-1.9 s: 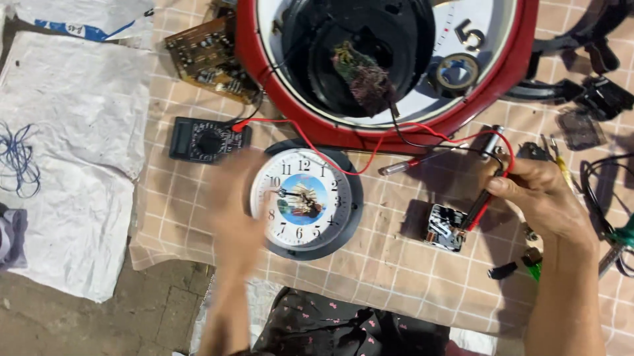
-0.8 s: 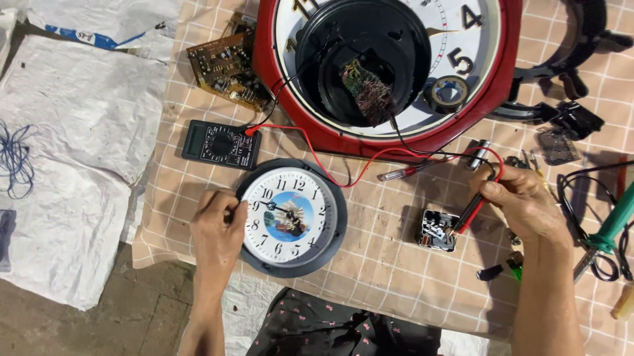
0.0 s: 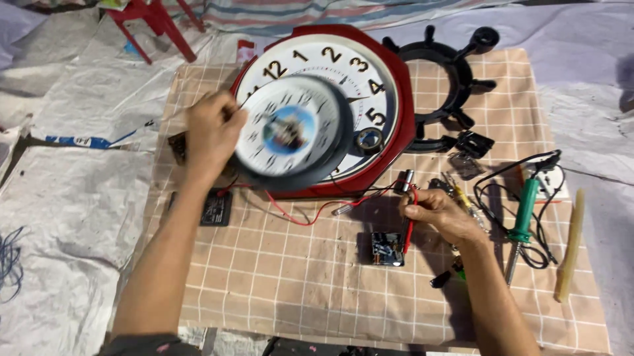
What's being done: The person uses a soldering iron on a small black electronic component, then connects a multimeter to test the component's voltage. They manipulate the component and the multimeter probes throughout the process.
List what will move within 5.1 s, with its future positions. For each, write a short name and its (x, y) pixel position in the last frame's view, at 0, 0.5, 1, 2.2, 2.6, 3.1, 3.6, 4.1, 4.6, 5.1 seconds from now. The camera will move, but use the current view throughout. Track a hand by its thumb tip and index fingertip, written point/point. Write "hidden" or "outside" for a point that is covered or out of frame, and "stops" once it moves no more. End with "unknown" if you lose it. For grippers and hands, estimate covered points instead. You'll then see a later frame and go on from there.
small round clock with picture dial: (289, 133) (356, 98) (373, 110) stops
red and black test probes: (409, 227) (408, 229) (408, 220) (413, 219) (413, 217) (414, 217) (416, 209) stops
left hand: (245, 113)/(235, 117) (323, 79)/(316, 83) (322, 100)/(322, 93) (410, 236)/(402, 230) (405, 232)/(402, 232) (406, 233)/(405, 232) (411, 233)/(408, 227) (391, 268)/(392, 219) (386, 270)/(397, 222) (385, 266)/(399, 226)
right hand: (404, 210)/(402, 209) (403, 212)/(400, 213) (407, 200)/(411, 210) (412, 199)/(407, 200) (411, 197)/(406, 194) (414, 195)/(407, 193) (405, 216)/(402, 207) stops

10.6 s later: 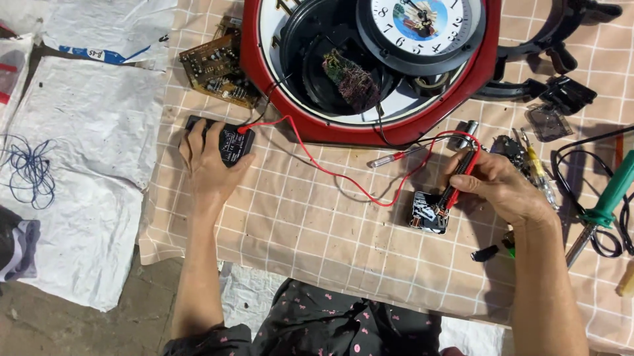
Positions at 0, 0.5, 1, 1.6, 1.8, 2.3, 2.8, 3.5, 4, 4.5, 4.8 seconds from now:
black digital multimeter: (219, 140) (229, 160) (240, 165) (239, 167) (246, 174) stops
red and black test probes: (460, 181) (457, 181) (457, 179) (453, 175) (452, 175) (448, 176) stops
left hand: (250, 155)/(222, 127) (228, 177)/(217, 153) (242, 191)/(228, 162) (250, 177)/(243, 170) (264, 187)/(253, 179) (262, 186)/(260, 175) (264, 186)/(263, 176) (263, 187)/(263, 178) (262, 184)/(262, 177) (269, 185)/(263, 185) (258, 189)/(260, 190)
right hand: (449, 182)/(447, 177) (451, 180)/(448, 176) (450, 180)/(447, 173) (446, 174)/(444, 172) (445, 174)/(440, 172) (441, 176)/(438, 175) (441, 175)/(438, 173) (439, 174)/(437, 174) (441, 174)/(438, 173) (440, 177)/(439, 174) (437, 178)/(434, 178)

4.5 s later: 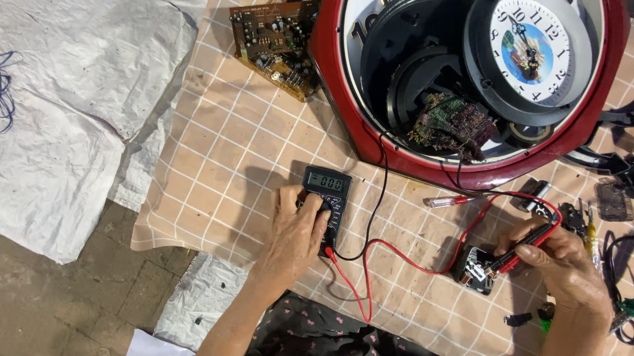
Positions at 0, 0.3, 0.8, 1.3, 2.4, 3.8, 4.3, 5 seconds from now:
left hand: (326, 212)/(318, 211) (313, 215)/(317, 219) (316, 213)/(317, 216) (316, 212)/(315, 219) (316, 214)/(315, 221) (308, 223)/(300, 203) (337, 271)/(290, 208) (324, 265)/(329, 171)

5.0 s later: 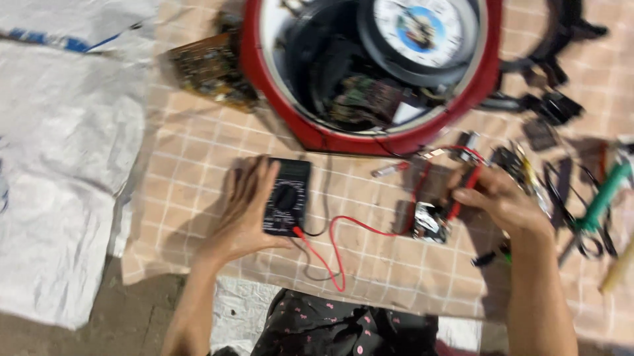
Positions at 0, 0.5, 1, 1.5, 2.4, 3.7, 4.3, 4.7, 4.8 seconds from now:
black digital multimeter: (285, 197) (293, 197) (336, 219) (342, 224) (330, 211) (315, 213) (310, 218) stops
left hand: (295, 252)/(274, 164) (302, 243)/(288, 162) (348, 261)/(341, 214) (357, 255)/(333, 206) (327, 220)/(311, 197) (322, 254)/(311, 201) (323, 248)/(303, 223) (325, 249)/(298, 230) (325, 250)/(298, 230)
right hand: (454, 193)/(452, 190) (454, 194)/(449, 186) (457, 193)/(452, 194) (455, 193)/(451, 191) (452, 193)/(444, 190) (449, 196)/(443, 193) stops

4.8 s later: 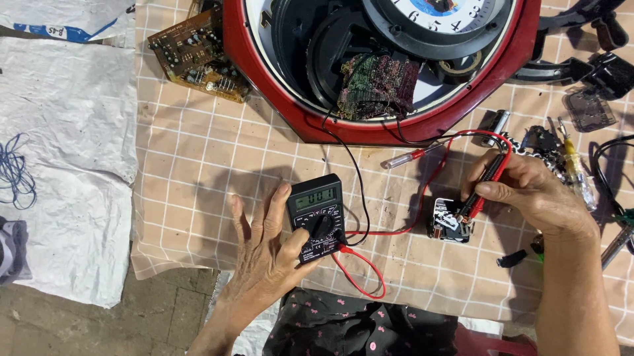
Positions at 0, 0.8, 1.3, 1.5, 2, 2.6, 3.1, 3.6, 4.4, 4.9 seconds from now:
left hand: (335, 251)/(303, 234) (329, 251)/(301, 234) (327, 253)/(301, 236) (324, 257)/(300, 236) stops

